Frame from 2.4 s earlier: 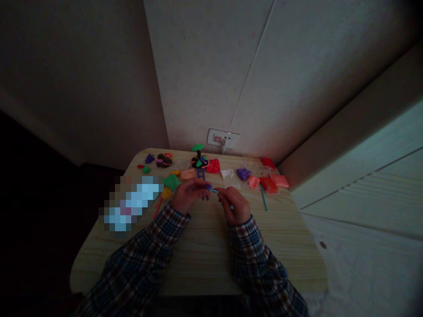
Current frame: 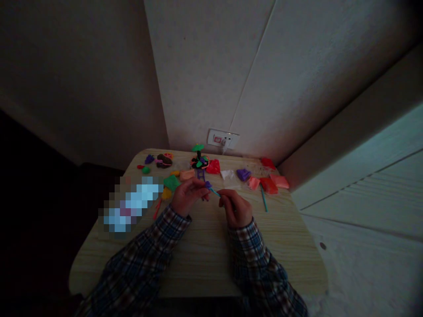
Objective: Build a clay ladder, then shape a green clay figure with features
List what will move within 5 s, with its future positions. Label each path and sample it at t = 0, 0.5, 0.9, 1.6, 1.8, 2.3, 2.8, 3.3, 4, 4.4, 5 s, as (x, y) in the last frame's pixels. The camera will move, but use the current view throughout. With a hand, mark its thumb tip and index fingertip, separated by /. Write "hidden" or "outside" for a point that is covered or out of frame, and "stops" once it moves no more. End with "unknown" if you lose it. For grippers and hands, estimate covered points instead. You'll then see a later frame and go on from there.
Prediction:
thin teal sculpting stick: (219, 195) (218, 196) (224, 193) (226, 193) (228, 190) (238, 194) (227, 199) hidden hidden hidden hidden
left hand: (212, 190)/(203, 188) (213, 190)/(203, 189) (207, 186)/(205, 182) (209, 188)/(211, 185) (209, 188)/(210, 184) (209, 189)/(207, 187) (210, 191)/(209, 185) (215, 197)/(206, 190) (211, 193)/(205, 186) (213, 196)/(204, 189) (214, 193)/(207, 191)
right hand: (223, 197)/(216, 195) (221, 196)/(214, 195) (228, 196)/(221, 193) (224, 196)/(219, 192) (226, 195)/(221, 191) (235, 193)/(232, 191) (233, 199)/(230, 196) (216, 191)/(212, 190) (212, 186)/(211, 188) (210, 189)/(209, 190) (213, 188)/(213, 191)

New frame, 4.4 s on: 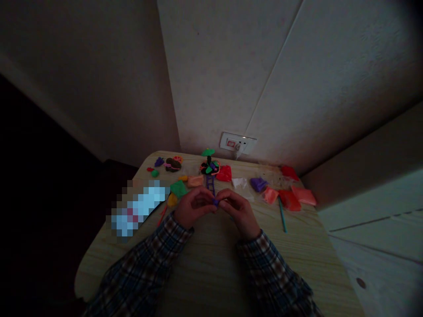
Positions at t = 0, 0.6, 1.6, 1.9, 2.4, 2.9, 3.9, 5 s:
left hand: (221, 211)/(212, 201) (222, 208)/(215, 203) (219, 203)/(216, 202) (220, 205)/(216, 203) (217, 204)/(214, 202) (217, 202)/(214, 200) (217, 203)/(215, 193) (221, 210)/(212, 204)

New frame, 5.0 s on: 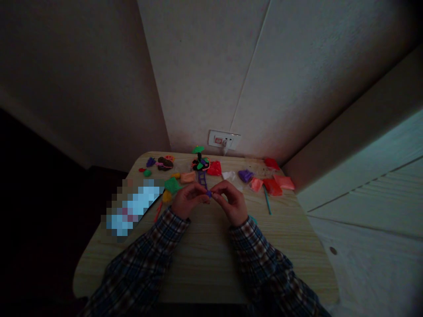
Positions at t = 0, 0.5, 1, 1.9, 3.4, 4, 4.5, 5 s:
small purple clay piece: (210, 194) (210, 196) (210, 197) hidden (218, 189) stops
large green clay lump: (172, 185) (172, 185) (172, 185) (172, 185) (176, 169) (189, 177) (185, 201) (177, 222)
left hand: (212, 197)/(204, 195) (211, 198)/(204, 201) (212, 197)/(212, 192) (213, 196)/(218, 191) (190, 170)/(180, 169) (203, 167)/(188, 181) (205, 194)/(190, 210) (194, 232)/(187, 224)
right hand: (211, 194)/(210, 194) (209, 200)/(210, 196) (211, 196)/(210, 197) (220, 186)/(220, 191) (224, 179)/(211, 175) (234, 180)/(224, 173) (244, 218)/(242, 214) (242, 212)/(240, 209)

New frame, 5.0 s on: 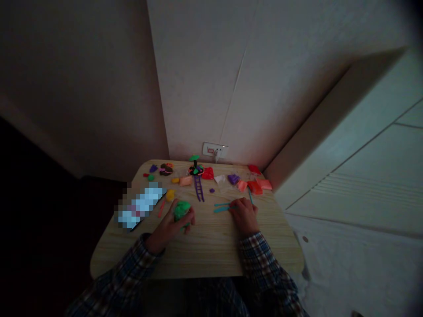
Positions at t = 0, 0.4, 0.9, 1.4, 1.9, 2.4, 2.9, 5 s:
teal plastic clay knife: (221, 210) (222, 208) (221, 215) (208, 219) (207, 222) (205, 223) (203, 222) hidden
large green clay lump: (182, 210) (172, 217) (182, 217) (198, 220) (196, 224) stops
left hand: (195, 214)/(190, 212) (182, 221)/(177, 216) (184, 221)/(187, 217) (194, 220)/(200, 220) (194, 225)/(194, 225) (194, 224)/(193, 227) (192, 223)/(193, 228) (194, 224)/(195, 230)
right hand: (232, 208)/(230, 206) (230, 209)/(230, 210) (227, 220)/(221, 224) (211, 223)/(216, 239) (211, 226)/(208, 239) (208, 225)/(206, 235) (207, 229)/(206, 234) unknown

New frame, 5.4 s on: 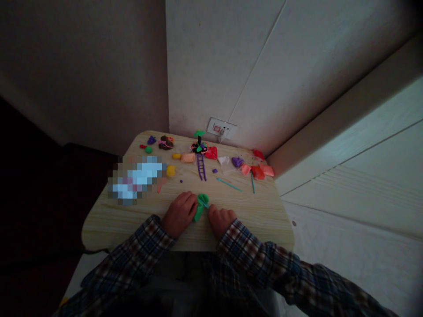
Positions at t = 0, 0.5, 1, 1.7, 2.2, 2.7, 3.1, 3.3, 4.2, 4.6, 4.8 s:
teal plastic clay knife: hidden hidden (209, 199) (225, 188) (221, 189) (227, 187) (225, 189) (224, 190) (222, 192) (222, 192) (218, 198)
large green clay lump: (201, 204) (202, 206) (206, 206) (205, 207) (203, 204) (194, 200) (192, 200) (192, 199) (195, 191) stops
left hand: (196, 203)/(197, 208) (197, 204)/(198, 210) (197, 204)/(198, 209) (198, 202)/(199, 206) (196, 198)/(196, 201) (187, 194)/(190, 196) (191, 197)/(195, 196) (199, 200)/(204, 199) (203, 201)/(206, 195) (207, 205)/(209, 195) (210, 206)/(210, 197)

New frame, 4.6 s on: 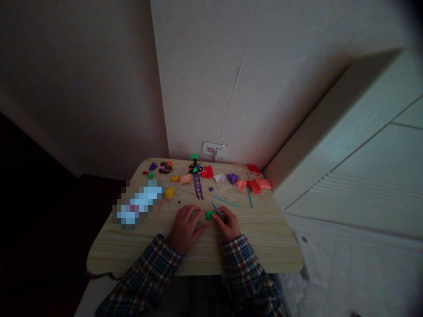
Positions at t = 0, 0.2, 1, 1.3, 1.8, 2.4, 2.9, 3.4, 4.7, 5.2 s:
teal plastic clay knife: (217, 210) (214, 217) (211, 209) (210, 209) (207, 209) (203, 207) (203, 207) (203, 207) (203, 207) hidden
small green clay piece: (209, 215) (205, 219) (201, 215) (197, 217) (196, 217) (200, 217) (202, 220) (204, 216) (200, 218) (198, 215)
left hand: (205, 224)/(205, 214) (206, 225)/(206, 216) (197, 220)/(205, 208) (198, 219)/(202, 208) (198, 217)/(201, 210) (195, 218)/(199, 217) (197, 219)/(199, 223) (195, 216)/(201, 216) (199, 223)/(203, 215) (196, 219)/(198, 206)
right hand: (211, 214)/(212, 216) (207, 219)/(209, 220) (214, 213)/(211, 210) (216, 214)/(211, 208) (215, 213)/(209, 209) (198, 221)/(200, 220) (204, 218)/(206, 227) (214, 212)/(209, 223) (203, 222)/(206, 223) (200, 220)/(200, 210)

